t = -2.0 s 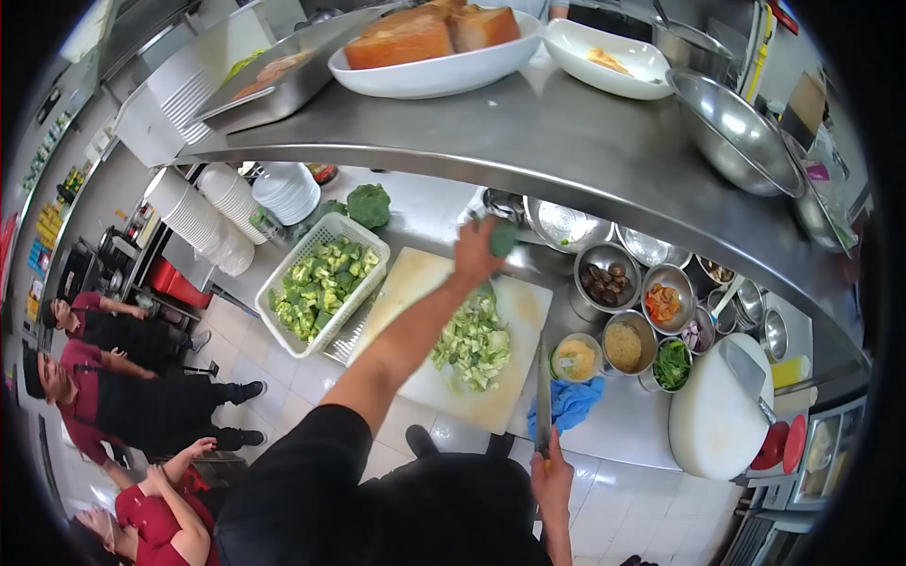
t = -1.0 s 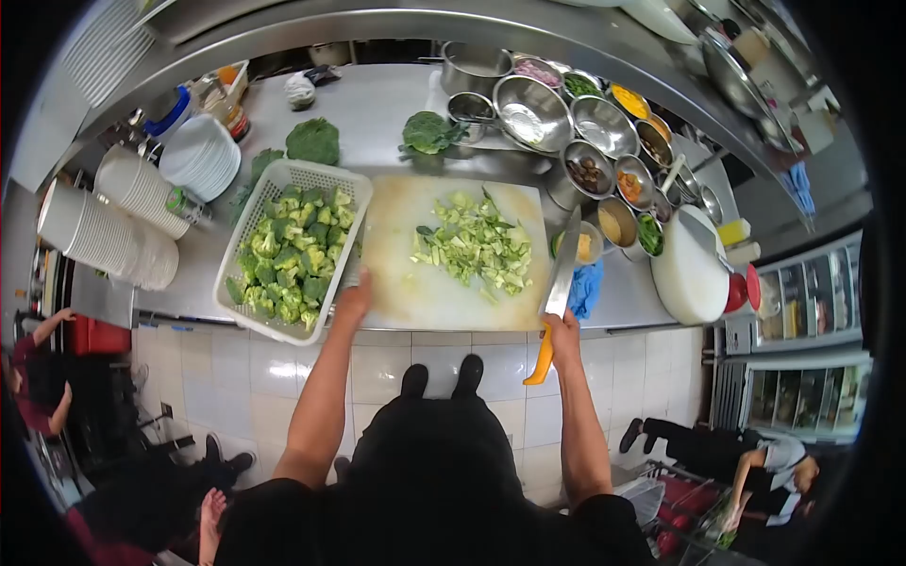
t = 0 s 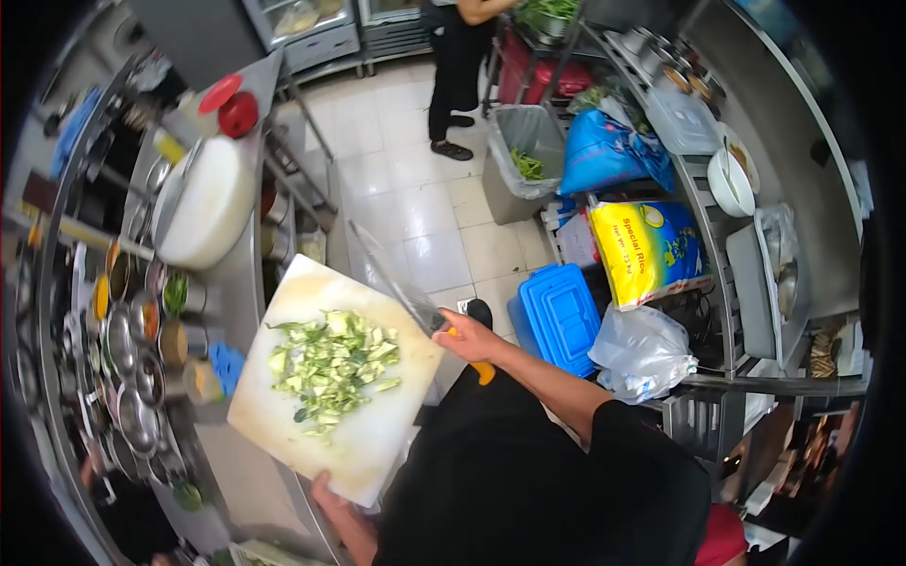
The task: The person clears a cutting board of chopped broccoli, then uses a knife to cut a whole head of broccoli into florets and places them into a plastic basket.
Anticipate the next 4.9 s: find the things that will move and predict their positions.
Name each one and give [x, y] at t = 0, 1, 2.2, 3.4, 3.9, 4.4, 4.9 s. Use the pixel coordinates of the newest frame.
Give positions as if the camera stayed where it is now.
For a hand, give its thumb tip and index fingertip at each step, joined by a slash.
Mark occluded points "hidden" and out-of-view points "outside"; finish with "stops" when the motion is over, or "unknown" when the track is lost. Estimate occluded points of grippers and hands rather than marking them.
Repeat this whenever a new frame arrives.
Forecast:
white rectangular cutting board: [337, 379] [510, 128] [429, 222] [259, 468] [252, 470] stops
chef's knife with yellow handle: [411, 297] [575, 171] [510, 181] [232, 403] [226, 431] [246, 437] [248, 426]
pile of chopped broccoli trimmings: [333, 366] [557, 115] [530, 146] hidden hidden hidden hidden
left hand: [323, 472]/[323, 442] [506, 85]/[509, 89] [435, 243]/[413, 232] [275, 541]/[292, 530] [245, 534]/[243, 541] [193, 501]/[180, 494] [217, 502]/[192, 505]
right hand: [435, 335]/[433, 311] [567, 179]/[568, 178] [520, 207]/[514, 203] [268, 418]/[258, 413] [251, 431]/[250, 424] [260, 428]/[259, 420] [261, 419]/[264, 409]

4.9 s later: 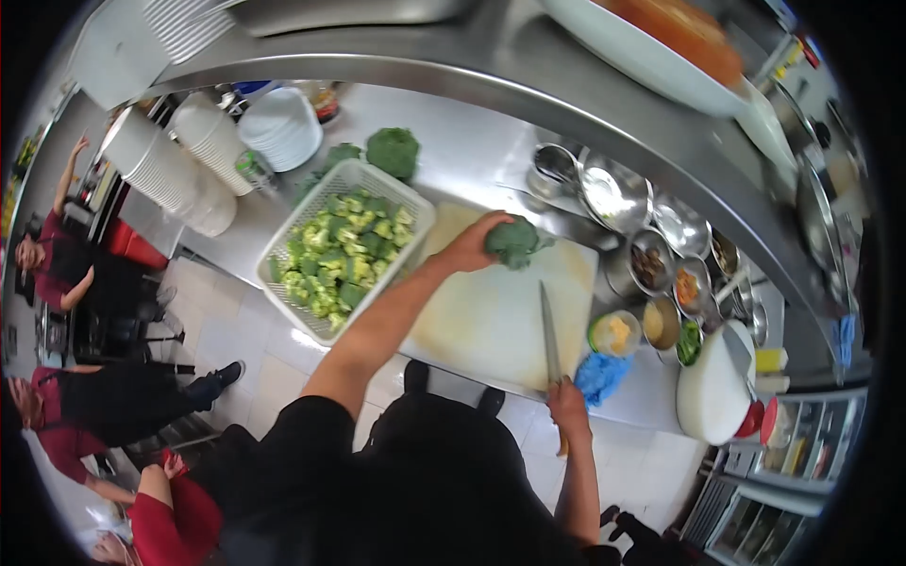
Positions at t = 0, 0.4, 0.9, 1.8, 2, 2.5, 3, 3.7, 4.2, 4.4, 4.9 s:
chef's knife with yellow handle: [552, 351] [552, 350] [574, 363] [559, 363] [565, 347] [562, 337] [543, 372] [525, 367] [515, 371] [519, 386] [515, 376]
head of broccoli: [512, 242] [528, 265] [547, 274] [552, 266] [551, 267] [546, 268] [550, 262] stops
broccoli floret: hidden hidden hidden hidden hidden hidden [494, 306] [496, 320] [483, 318] [463, 303] hidden
left hand: [501, 253]/[517, 216] [495, 281]/[507, 240] [543, 292]/[535, 259] [538, 277]/[527, 260] [532, 279]/[527, 263] [522, 281]/[520, 261] [493, 311]/[492, 288] [492, 324]/[504, 310] [478, 324]/[485, 304] [455, 316]/[460, 289] [494, 263]/[494, 240]
right hand: [554, 380]/[558, 385] [556, 379]/[554, 386] [566, 388]/[565, 388] [568, 399]/[571, 403] [581, 387]/[582, 387] [582, 367]/[581, 362] [553, 418]/[557, 407] [540, 408]/[540, 398] [527, 409]/[530, 397] [528, 420]/[530, 415] [527, 409]/[530, 406]

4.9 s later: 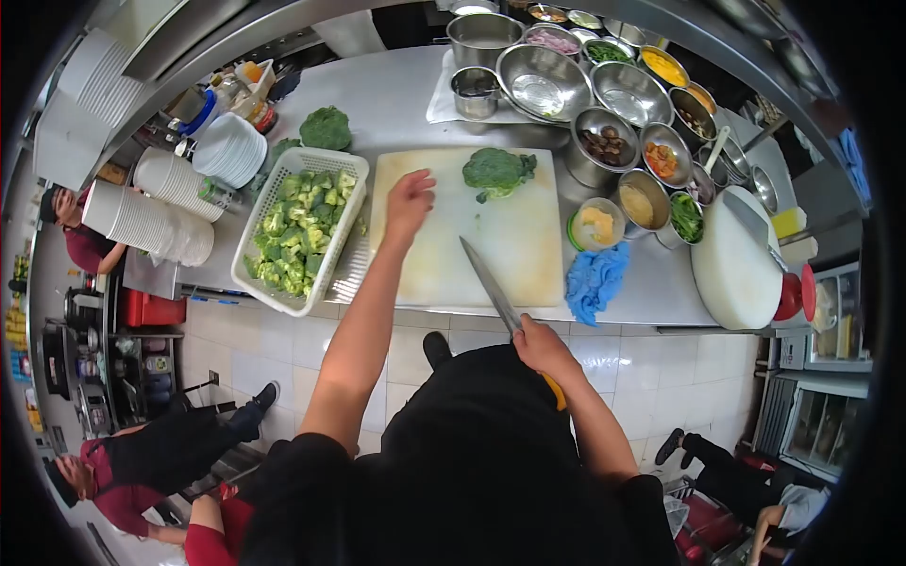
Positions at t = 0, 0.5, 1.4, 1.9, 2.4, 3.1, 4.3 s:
chef's knife with yellow handle: [495, 297] [524, 282] [520, 280] [491, 284] [496, 279] [483, 301] [475, 294]
broccoli floret: hidden hidden [434, 232] [443, 235] [435, 246] [428, 252] hidden
left hand: [430, 187]/[426, 167] [475, 181]/[463, 167] [430, 236]/[426, 210] [443, 242]/[442, 221] [438, 258]/[431, 245] [429, 259]/[425, 245] [440, 202]/[440, 157]
right hand: [518, 329]/[523, 327] [540, 326]/[547, 322] [543, 327]/[547, 316] [528, 334]/[528, 325] [525, 322]/[528, 314] [517, 346]/[520, 338] [497, 333]/[492, 298]

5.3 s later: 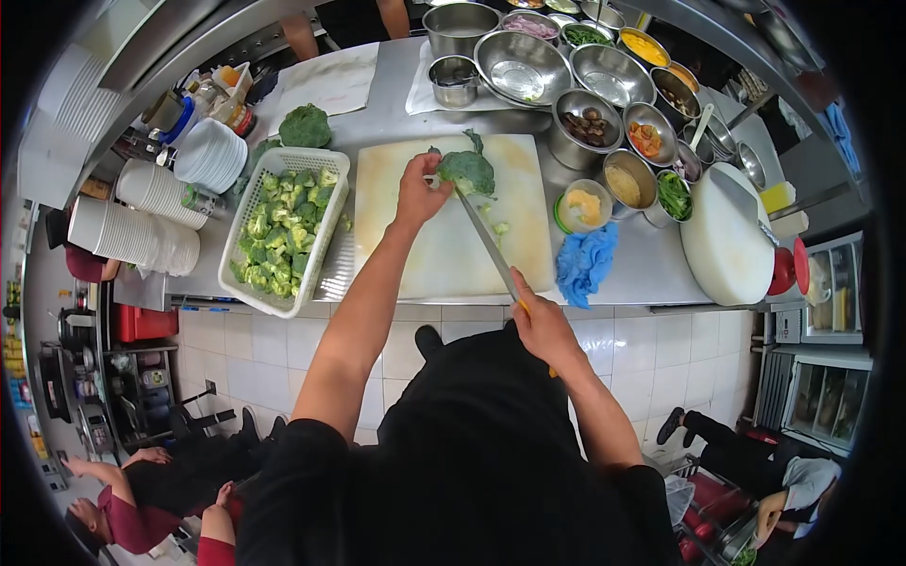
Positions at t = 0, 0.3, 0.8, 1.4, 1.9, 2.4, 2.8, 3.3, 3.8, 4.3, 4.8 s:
chef's knife with yellow handle: [495, 255] [493, 249] [494, 257] [489, 237] [473, 253] [478, 263] [472, 261] [461, 254] [452, 236] [456, 279] [498, 276]
broccoli floret: hidden hidden [433, 203] [443, 201] [427, 215] [423, 216] [421, 219] [404, 211] [424, 225] [354, 202] [354, 202]
left hand: [450, 177]/[440, 156] [463, 186]/[447, 168] [432, 210]/[427, 189] [443, 204]/[440, 183] [428, 219]/[420, 209] [416, 199]/[412, 215] [416, 208]/[411, 214] [405, 215]/[399, 194] [422, 231]/[422, 210] [388, 185]/[402, 187] [456, 186]/[457, 168]
right hand: [516, 306]/[517, 265] [508, 310]/[514, 266] [525, 320]/[521, 278] [528, 293]/[510, 251] [506, 308]/[497, 270] [513, 326]/[503, 285] [509, 318]/[490, 277] [502, 321]/[493, 280] [484, 294]/[475, 257] [487, 317]/[477, 280] [525, 330]/[523, 289]

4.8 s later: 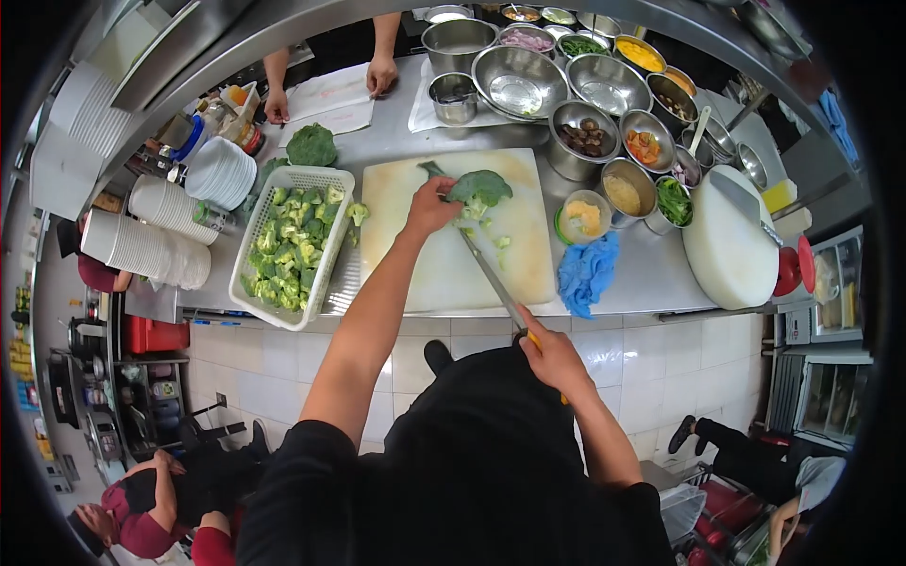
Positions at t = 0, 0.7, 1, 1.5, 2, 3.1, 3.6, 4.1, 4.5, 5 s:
chef's knife with yellow handle: [498, 287] [480, 288] [478, 283] [507, 267] [498, 254] [476, 294] [478, 308] [444, 282] [454, 229] [505, 177]
broccoli floret: hidden hidden hidden hidden hidden [415, 258] [397, 251] [406, 252] [430, 261] [431, 268]
left hand: [457, 202]/[458, 184] [330, 199]/[332, 182] [381, 212]/[386, 180] [460, 208]/[450, 189] [461, 214]/[451, 189] [418, 266]/[406, 244] [392, 258]/[389, 239] [407, 258]/[405, 234] [427, 272]/[430, 245] [432, 276]/[426, 259]
right hand: [525, 340]/[523, 300] [511, 335]/[505, 299] [511, 336]/[507, 299] [532, 331]/[532, 291] [525, 307]/[521, 271] [503, 341]/[497, 302] [511, 349]/[504, 313] [496, 332]/[483, 297] [476, 301]/[485, 256] [471, 242]/[493, 219]

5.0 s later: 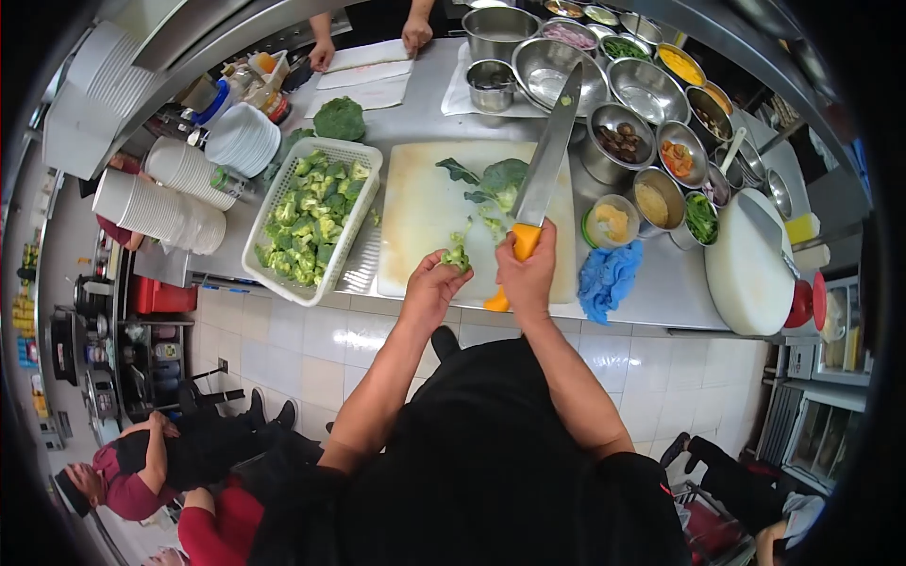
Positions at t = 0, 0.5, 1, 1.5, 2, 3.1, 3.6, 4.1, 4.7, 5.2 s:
chef's knife with yellow handle: [542, 173] [484, 251] [458, 266] [489, 256] [468, 284] [513, 257] [500, 285] [479, 285] [498, 283] [483, 287]
head of broccoli: [504, 181] [504, 181] [504, 181] [504, 181] [508, 179] [480, 180] stops
broccoli floret: [454, 256] [380, 219] [412, 222] [416, 233] hidden hidden hidden hidden hidden hidden
broccoli floret: hidden hidden hidden hidden hidden hidden [434, 235] [431, 238] [405, 230] [387, 207]
left hand: [455, 265]/[450, 247] [377, 225]/[377, 208] [414, 228]/[401, 217] [413, 242]/[416, 221] [495, 190]/[491, 158] [464, 193]/[468, 167] [426, 214]/[416, 237] [433, 219]/[418, 243] [402, 222]/[398, 217] [370, 204]/[379, 194]
right hand: [500, 235]/[525, 214] [500, 301]/[506, 288] [496, 321]/[497, 297] [518, 306]/[517, 289] [490, 310]/[485, 299] [536, 295]/[533, 270] [532, 338]/[531, 310] [514, 337]/[510, 307] [528, 324]/[525, 298] [512, 333]/[511, 306]

